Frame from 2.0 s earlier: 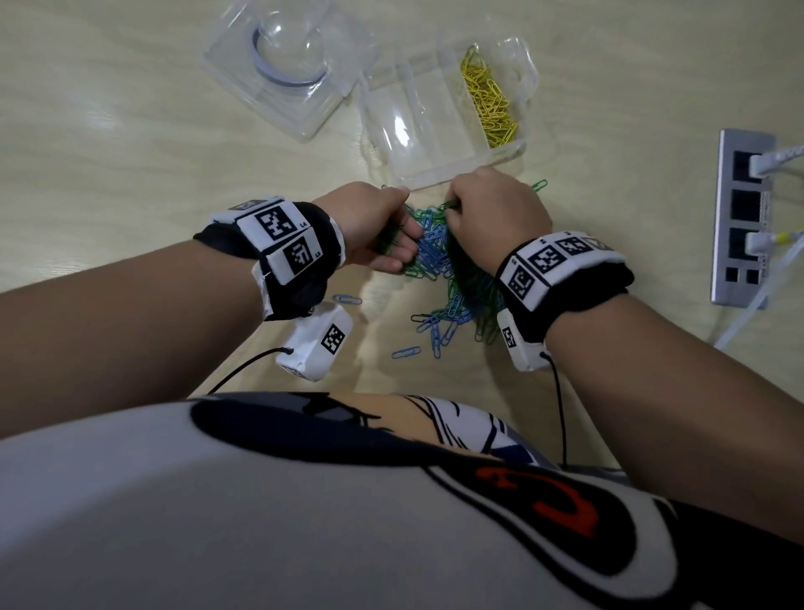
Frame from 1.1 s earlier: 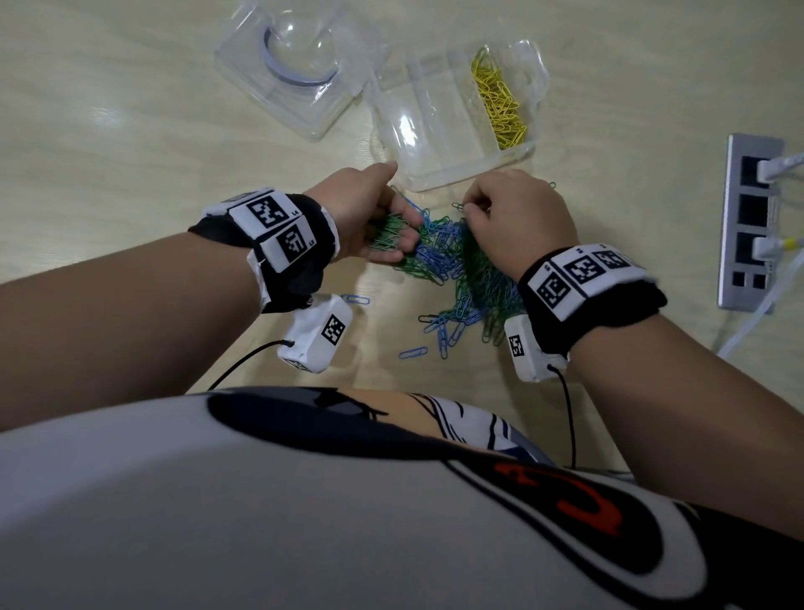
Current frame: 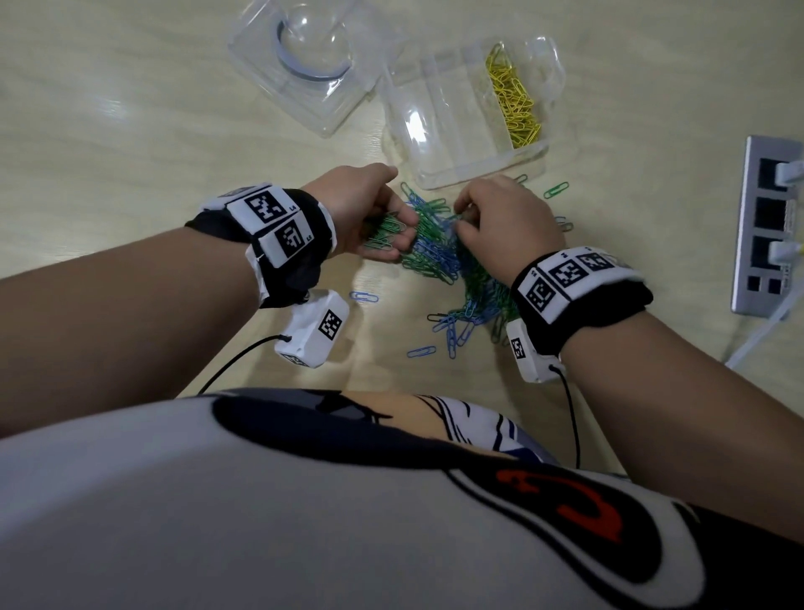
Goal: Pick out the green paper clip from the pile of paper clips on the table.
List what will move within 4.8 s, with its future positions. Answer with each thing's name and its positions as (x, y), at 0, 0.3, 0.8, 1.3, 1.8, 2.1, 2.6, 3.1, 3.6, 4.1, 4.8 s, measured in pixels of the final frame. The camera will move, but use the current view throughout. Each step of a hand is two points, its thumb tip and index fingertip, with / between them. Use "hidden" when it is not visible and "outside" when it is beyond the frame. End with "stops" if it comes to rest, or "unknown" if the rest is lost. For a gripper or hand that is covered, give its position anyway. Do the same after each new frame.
bunch of green paper clips: (386, 231) (379, 231) (380, 233) (374, 232) (380, 232) (380, 230) (371, 230) (382, 233) (377, 230) (366, 228) (364, 226)
left hand: (393, 172)/(414, 221) (389, 174)/(408, 222) (390, 173)/(406, 225) (383, 174)/(400, 224) (392, 169)/(406, 212) (385, 166)/(399, 211) (379, 167)/(398, 217) (395, 170)/(412, 215) (385, 166)/(403, 219) (373, 167)/(389, 217) (371, 167)/(387, 217)
right hand: (457, 217)/(457, 208) (481, 206)/(477, 202) (428, 213)/(433, 218) (430, 217)/(436, 214) (397, 225)/(390, 208) (411, 217)/(394, 202) (455, 215)/(450, 212) (398, 213)/(397, 208) (433, 213)/(440, 214) (406, 209)/(412, 204) (408, 182)/(416, 189)

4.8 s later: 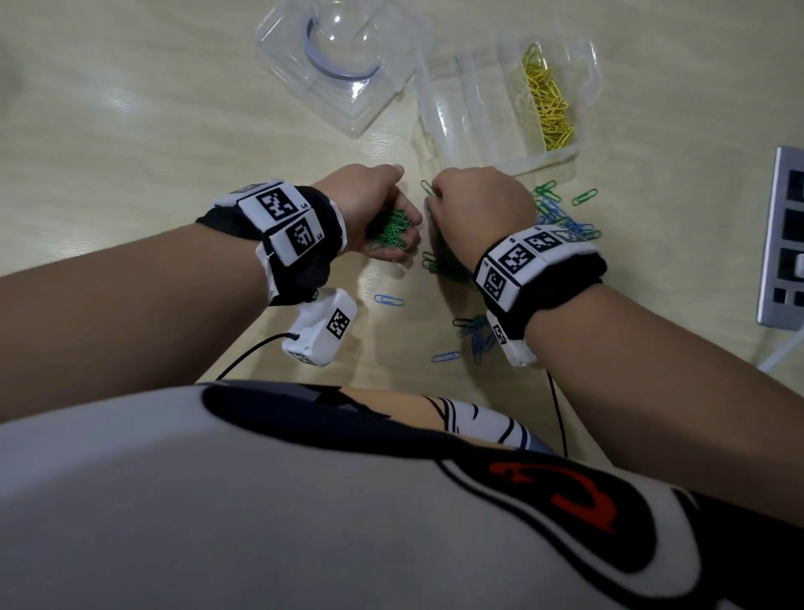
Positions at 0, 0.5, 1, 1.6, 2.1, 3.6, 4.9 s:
bunch of green paper clips: (392, 228) (401, 230) (404, 233) (405, 233) (406, 235) (401, 257) (430, 273)
left hand: (401, 169)/(417, 220) (412, 170)/(423, 212) (429, 217)/(428, 226) (431, 192)/(432, 226) (422, 185)/(434, 227) (420, 207)/(432, 252) (453, 223)/(459, 274)
right hand: (437, 185)/(444, 192) (416, 198)/(424, 201) (478, 196)/(485, 192) (461, 213)/(478, 215) (460, 192)/(477, 193) (489, 265)/(475, 258) (533, 284)/(520, 282)

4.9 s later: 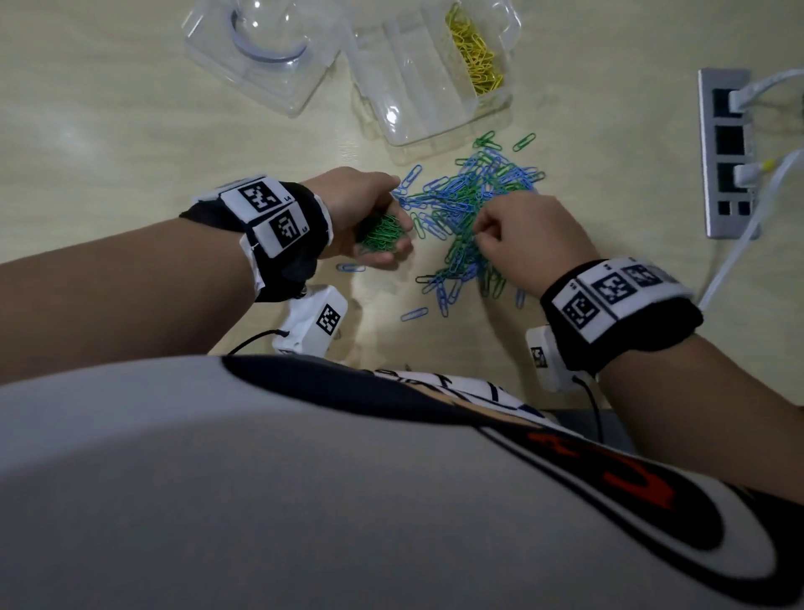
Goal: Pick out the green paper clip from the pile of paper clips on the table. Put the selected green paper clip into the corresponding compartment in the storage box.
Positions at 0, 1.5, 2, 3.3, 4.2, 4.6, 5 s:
bunch of green paper clips: (382, 231) (304, 253) (342, 249) (362, 229) (410, 175) (438, 36) (447, 45)
left hand: (397, 179)/(409, 226) (312, 188)/(332, 232) (352, 190)/(368, 234) (367, 184)/(383, 229) (407, 144)/(423, 182) (413, 12)/(440, 55) unknown
right hand: (485, 229)/(474, 230) (343, 328)/(305, 328) (395, 275)/(392, 267) (424, 226)/(428, 222) (504, 139)/(502, 128) (487, 147)/(485, 141) (507, 153)/(497, 148)

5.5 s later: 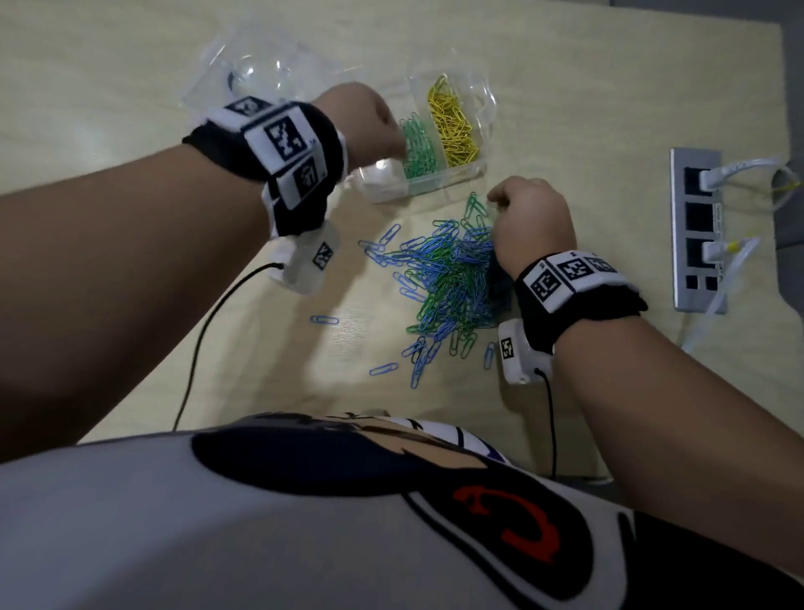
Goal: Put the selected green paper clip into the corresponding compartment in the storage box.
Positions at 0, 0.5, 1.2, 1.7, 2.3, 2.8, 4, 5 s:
clear compartment storage box: (415, 136) (403, 146) stops
left hand: (406, 143)/(400, 148) (393, 200)/(392, 202) (388, 212)/(389, 210) (395, 217)/(399, 208) (409, 229)/(407, 215) (394, 212)/(395, 211) (431, 228)/(422, 229) (435, 246)/(433, 238)
right hand: (516, 207)/(495, 189) (473, 198)/(478, 193) (511, 162)/(496, 160) (479, 230)/(481, 219) (477, 235)/(483, 227) (455, 164)/(443, 153) (472, 252)/(484, 240) (499, 237)/(485, 237)

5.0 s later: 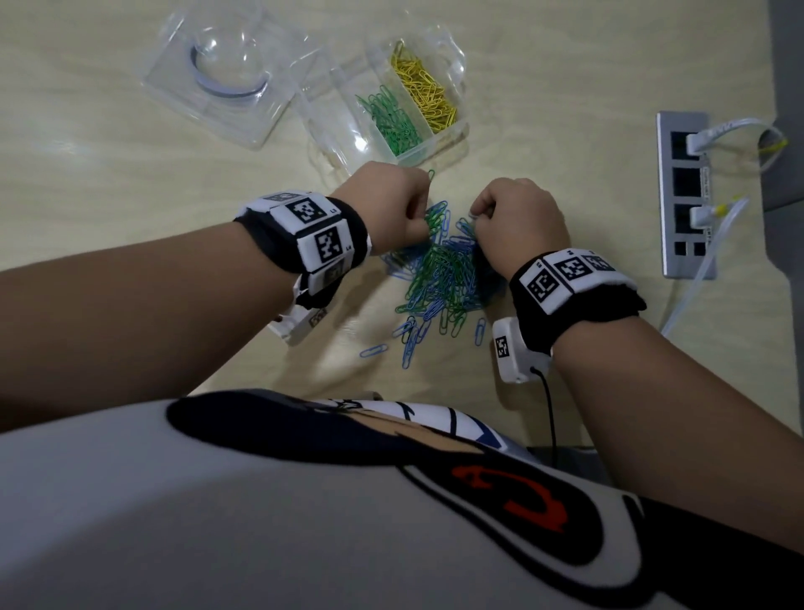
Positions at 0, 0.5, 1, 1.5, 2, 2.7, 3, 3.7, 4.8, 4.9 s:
small bunch of green paper clips: hidden hidden hidden hidden (390, 244) (383, 237) (381, 238) stops
left hand: (419, 223)/(417, 215) (400, 234)/(419, 237) (426, 190)/(422, 245) (430, 170)/(429, 243) (413, 219)/(419, 233) (406, 204)/(410, 232) (407, 175)/(409, 232) (398, 190)/(408, 231) (389, 180)/(402, 232) (392, 180)/(405, 231)
right hand: (485, 211)/(471, 211) (456, 225)/(466, 220) (472, 223)/(465, 218) (443, 221)/(442, 212) (411, 233)/(403, 235) (446, 217)/(442, 206) (439, 214)/(445, 212) (455, 215)/(460, 213) (439, 219)/(456, 208) (412, 223)/(422, 221)

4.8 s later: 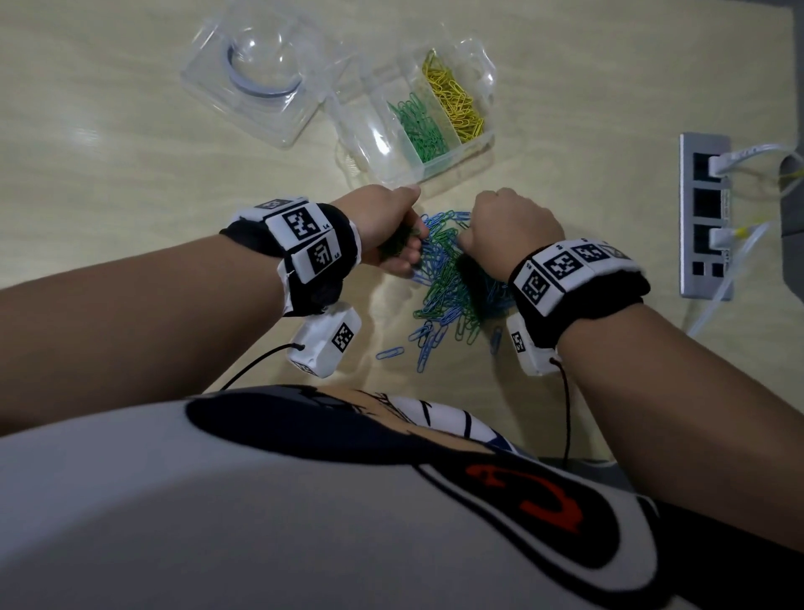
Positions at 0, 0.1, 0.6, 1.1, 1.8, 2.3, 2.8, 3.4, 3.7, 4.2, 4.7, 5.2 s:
small bunch of green paper clips: (397, 240) (399, 242) (390, 242) (387, 246) (385, 241) (385, 244) (378, 244) (382, 249) (382, 249) (386, 248) (395, 256) (390, 257)
left hand: (416, 185)/(426, 237) (419, 186)/(428, 236) (410, 190)/(420, 237) (410, 192)/(418, 241) (405, 186)/(416, 237) (405, 194)/(413, 236) (398, 195)/(406, 237) (405, 198)/(413, 241) (405, 199)/(410, 241) (406, 196)/(415, 242) (414, 207)/(421, 251) (406, 211)/(415, 251)
right hand: (462, 226)/(478, 216) (437, 229)/(446, 227) (482, 251)/(474, 243) (434, 221)/(449, 218) (439, 222)/(446, 220) (426, 231)/(425, 219) (460, 214)/(451, 212) (462, 216)/(450, 214) (436, 232)/(441, 223) (440, 231)/(440, 215) (450, 248)/(456, 243) (420, 232)/(414, 231)

